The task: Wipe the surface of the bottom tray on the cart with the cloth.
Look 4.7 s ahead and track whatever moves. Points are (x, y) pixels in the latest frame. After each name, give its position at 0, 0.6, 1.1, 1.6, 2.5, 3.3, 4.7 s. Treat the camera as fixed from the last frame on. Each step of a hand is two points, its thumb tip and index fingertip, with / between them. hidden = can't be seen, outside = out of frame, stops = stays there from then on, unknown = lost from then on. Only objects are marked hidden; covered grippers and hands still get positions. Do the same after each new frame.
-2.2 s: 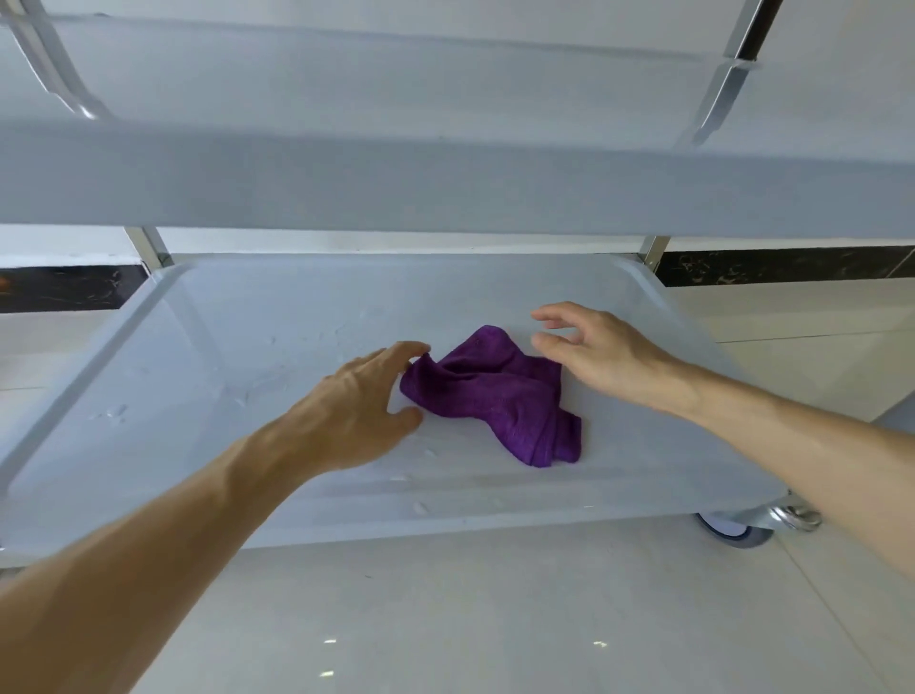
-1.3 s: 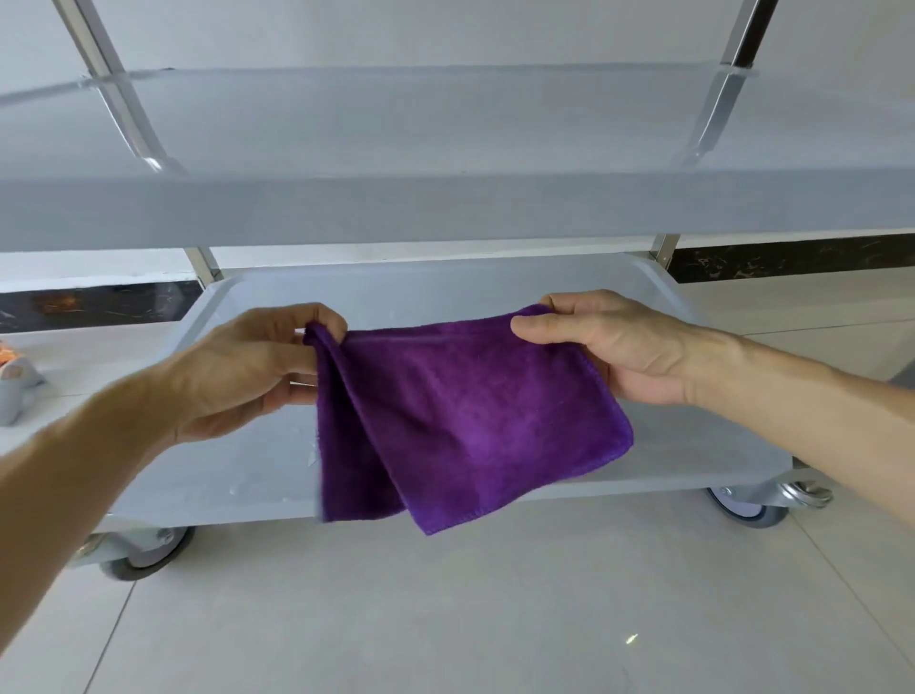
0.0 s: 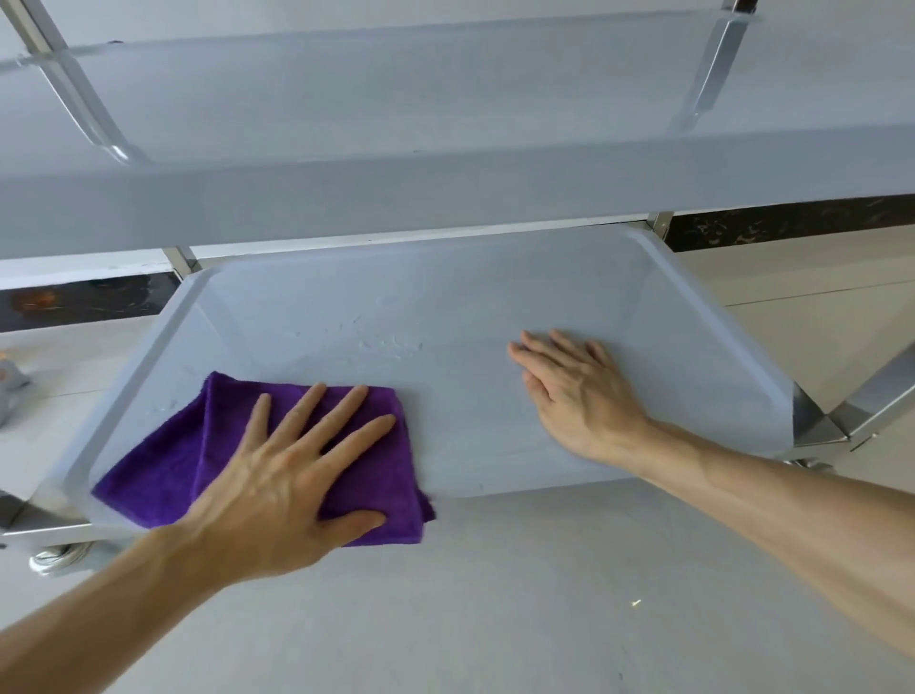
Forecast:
purple cloth: (272, 458) (314, 454) (216, 506) (257, 531) (364, 486) (404, 391) (440, 415)
left hand: (378, 525)/(383, 428) (373, 524)/(412, 450) (281, 580)/(304, 475) (304, 525)/(322, 440) (436, 488)/(412, 395) (467, 365)/(427, 321) (500, 431)/(517, 386)
right hand: (529, 373)/(512, 343) (541, 374)/(521, 344) (599, 387)/(577, 361) (591, 398)/(611, 362) (593, 414)/(595, 359) (564, 416)/(574, 361) (564, 450)/(565, 384)

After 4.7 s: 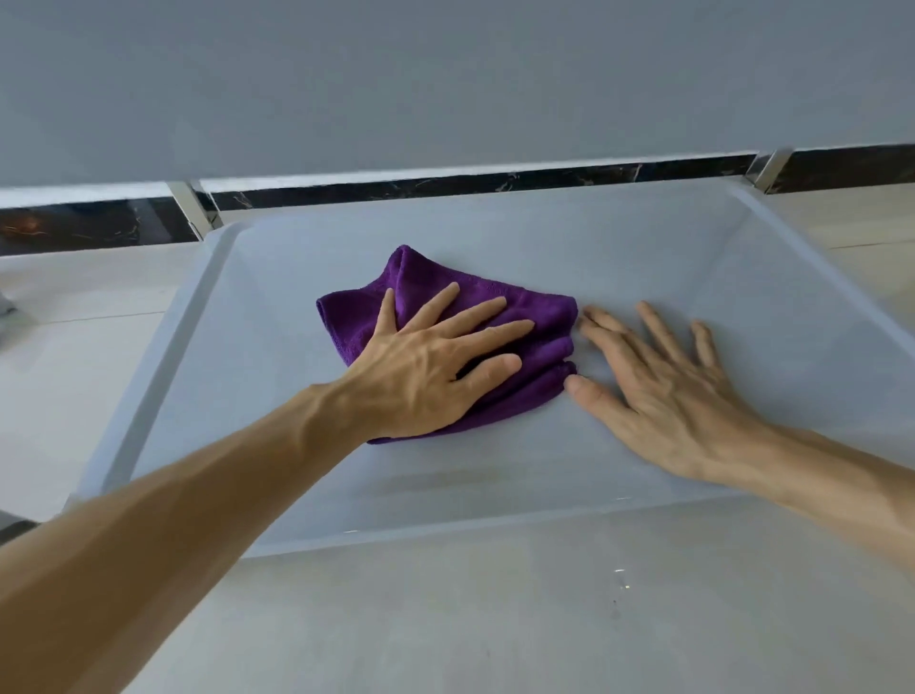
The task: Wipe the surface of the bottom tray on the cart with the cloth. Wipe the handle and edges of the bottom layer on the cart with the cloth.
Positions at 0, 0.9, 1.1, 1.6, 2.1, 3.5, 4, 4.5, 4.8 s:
purple cloth: (446, 341) (273, 261) (356, 250) (408, 250) (235, 303) (264, 396) (136, 467) hidden outside
left hand: (511, 353)/(529, 312) (331, 241)/(306, 213) (416, 236)/(399, 197) (457, 241)/(452, 208) (289, 284)/(279, 257) (276, 476)/(326, 404) (63, 491)/(105, 419) unknown
right hand: (578, 376)/(580, 314) (570, 378)/(574, 313) (567, 379)/(574, 315) (570, 374)/(574, 310) (582, 344)/(570, 301) (540, 294)/(528, 265) (319, 400)/(308, 356) (279, 453)/(279, 394) (286, 451)/(290, 395)

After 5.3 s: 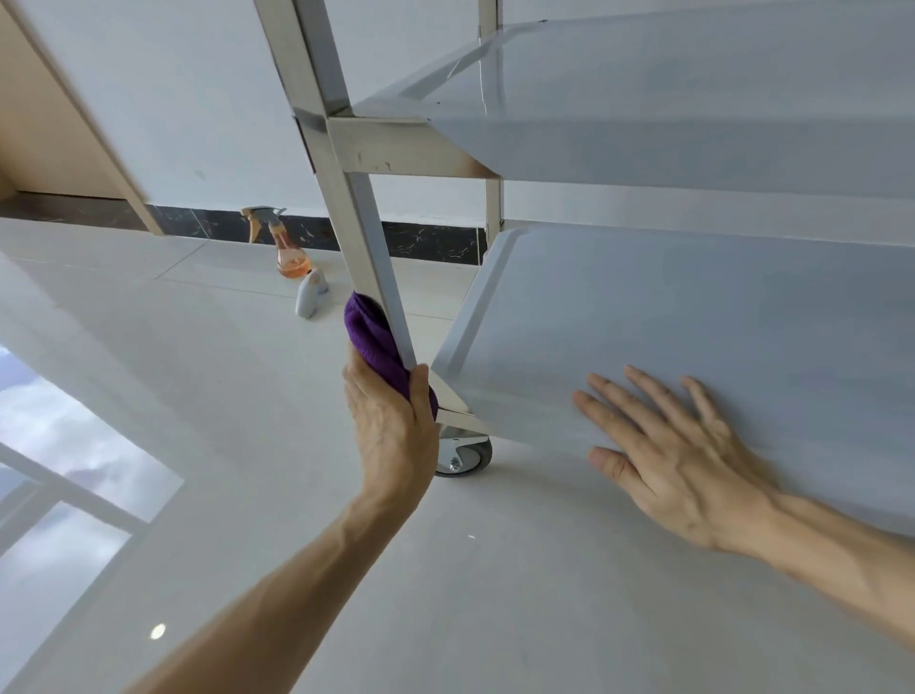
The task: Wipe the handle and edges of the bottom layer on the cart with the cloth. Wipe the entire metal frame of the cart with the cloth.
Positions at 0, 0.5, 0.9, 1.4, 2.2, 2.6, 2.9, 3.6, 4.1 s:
purple cloth: (383, 351) (428, 481) (554, 519) (797, 495) hidden hidden hidden hidden hidden
three-tier metal cart: (686, 122) (686, 122) (686, 122) (686, 122) outside outside outside hidden hidden
left hand: (417, 372)/(364, 333) (405, 431)/(426, 412) (534, 477)/(560, 409) (821, 403)/(856, 324) outside outside unknown
right hand: (602, 456)/(597, 419) (593, 452)/(576, 386) (591, 426)/(539, 376) (810, 415)/(712, 380) unknown

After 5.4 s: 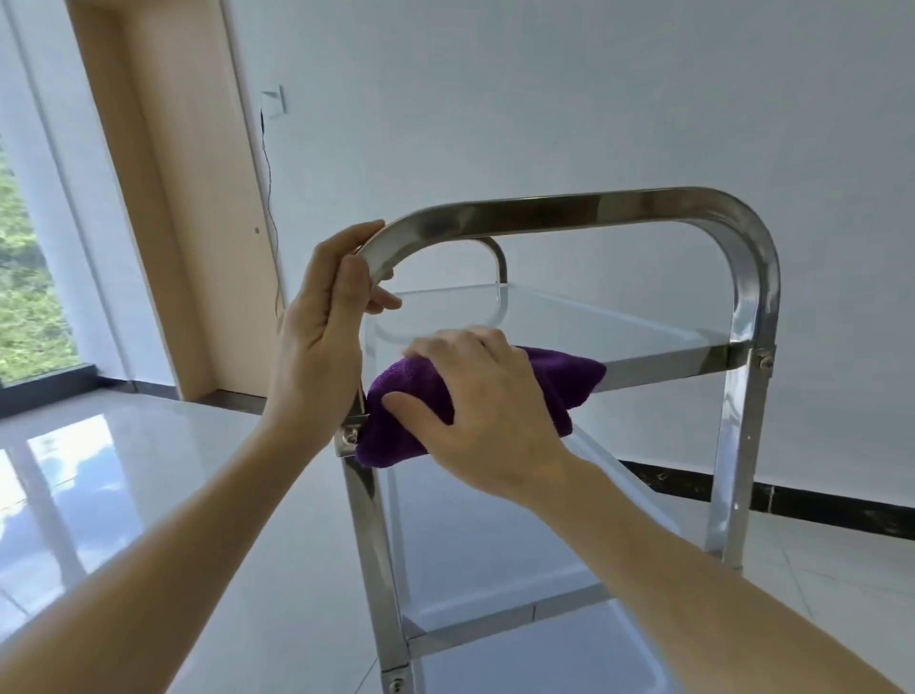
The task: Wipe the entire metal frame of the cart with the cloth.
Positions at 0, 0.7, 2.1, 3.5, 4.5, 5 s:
purple cloth: (479, 398) (564, 383) (621, 372) (577, 574) (624, 569) (644, 627)
three-tier metal cart: (515, 494) (521, 498) (462, 507) (446, 517) (467, 518) (479, 523)
left hand: (349, 257)/(376, 231) (336, 259)/(365, 237) (328, 512)/(292, 441) (340, 533)/(283, 450) (342, 529)/(282, 449) (325, 486)/(261, 444)
right hand: (393, 390)/(404, 358) (487, 407)/(502, 349) (583, 404)/(569, 345) (543, 629)/(510, 560) (616, 612)/(573, 542) (626, 623)/(620, 563)

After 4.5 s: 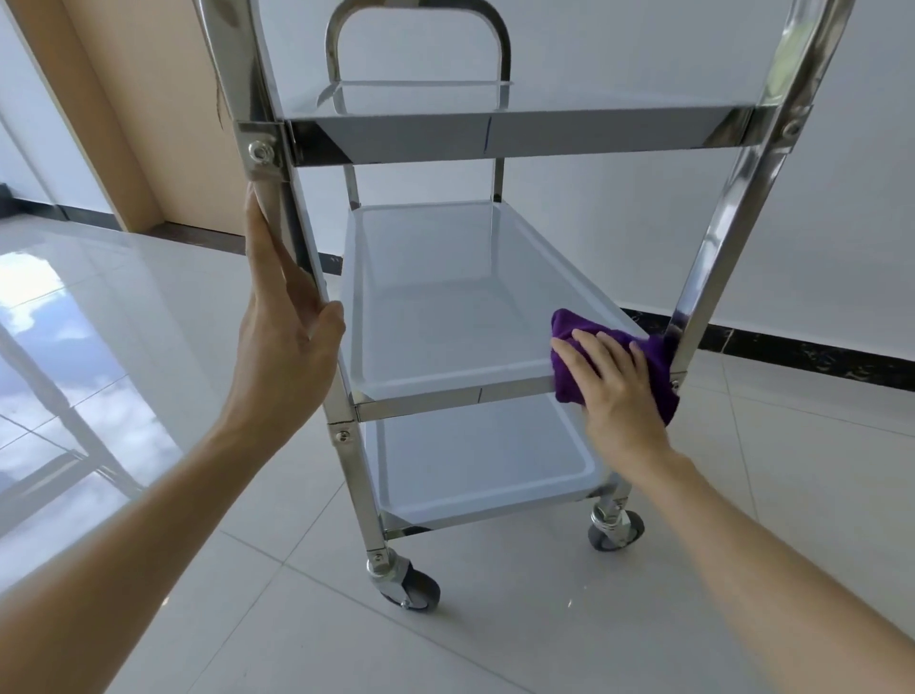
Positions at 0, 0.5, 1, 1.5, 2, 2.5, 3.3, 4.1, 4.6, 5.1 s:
purple cloth: (612, 365) (633, 401) (862, 169) (703, 252) (715, 232) (658, 357) (602, 439) (565, 544) (565, 528) (577, 628)
three-tier metal cart: (472, 293) (491, 287) (491, 287) (510, 293) (511, 298) (468, 317) (383, 361) (387, 355) (389, 351) (366, 369)
left hand: (332, 301)/(250, 191) (312, 219)/(219, 159) (623, 163)/(644, 59) (564, 193)/(599, 101) (550, 199)/(594, 108) (564, 195)/(579, 115) (471, 430)/(494, 404) (459, 453)/(482, 411) (459, 452)/(480, 407) (400, 486)/(424, 449)
right hand: (597, 402)/(566, 341) (615, 400)/(621, 347) (864, 107)/outside (668, 238)/(764, 189) (682, 202)/(755, 166) (632, 342)/(680, 304) (575, 409)/(632, 383) (542, 510)/(585, 493) (540, 501)/(589, 484) (540, 581)/(571, 539)

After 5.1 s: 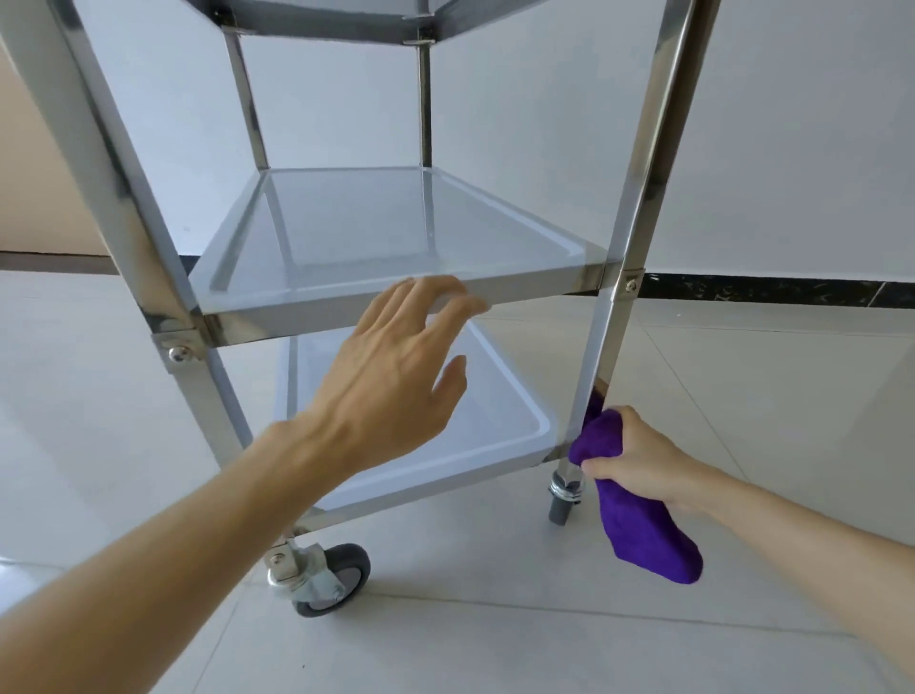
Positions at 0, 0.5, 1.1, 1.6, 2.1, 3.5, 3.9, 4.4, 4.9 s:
purple cloth: (629, 501) (511, 456) (337, 486) (463, 447) (339, 479) (619, 399) (646, 348) (588, 316) (261, 151)
three-tier metal cart: (379, 236) (379, 236) (370, 247) (360, 251) (364, 251) (377, 203) (397, 202) (343, 209) (126, 205)
left hand: (451, 354)/(472, 304) (268, 446)/(275, 484) (259, 458)/(232, 445) (240, 452)/(230, 442) (235, 453)/(226, 445) (512, 200)/(513, 210) (638, 113)/(615, 87) (485, 133)/(487, 114) outside
right hand: (582, 468)/(596, 424) (468, 446)/(476, 403) (270, 565)/(269, 481) (444, 490)/(412, 429) (306, 520)/(262, 469) (614, 405)/(598, 342) (638, 345)/(640, 290) (575, 306)/(581, 254) (278, 196)/(244, 109)

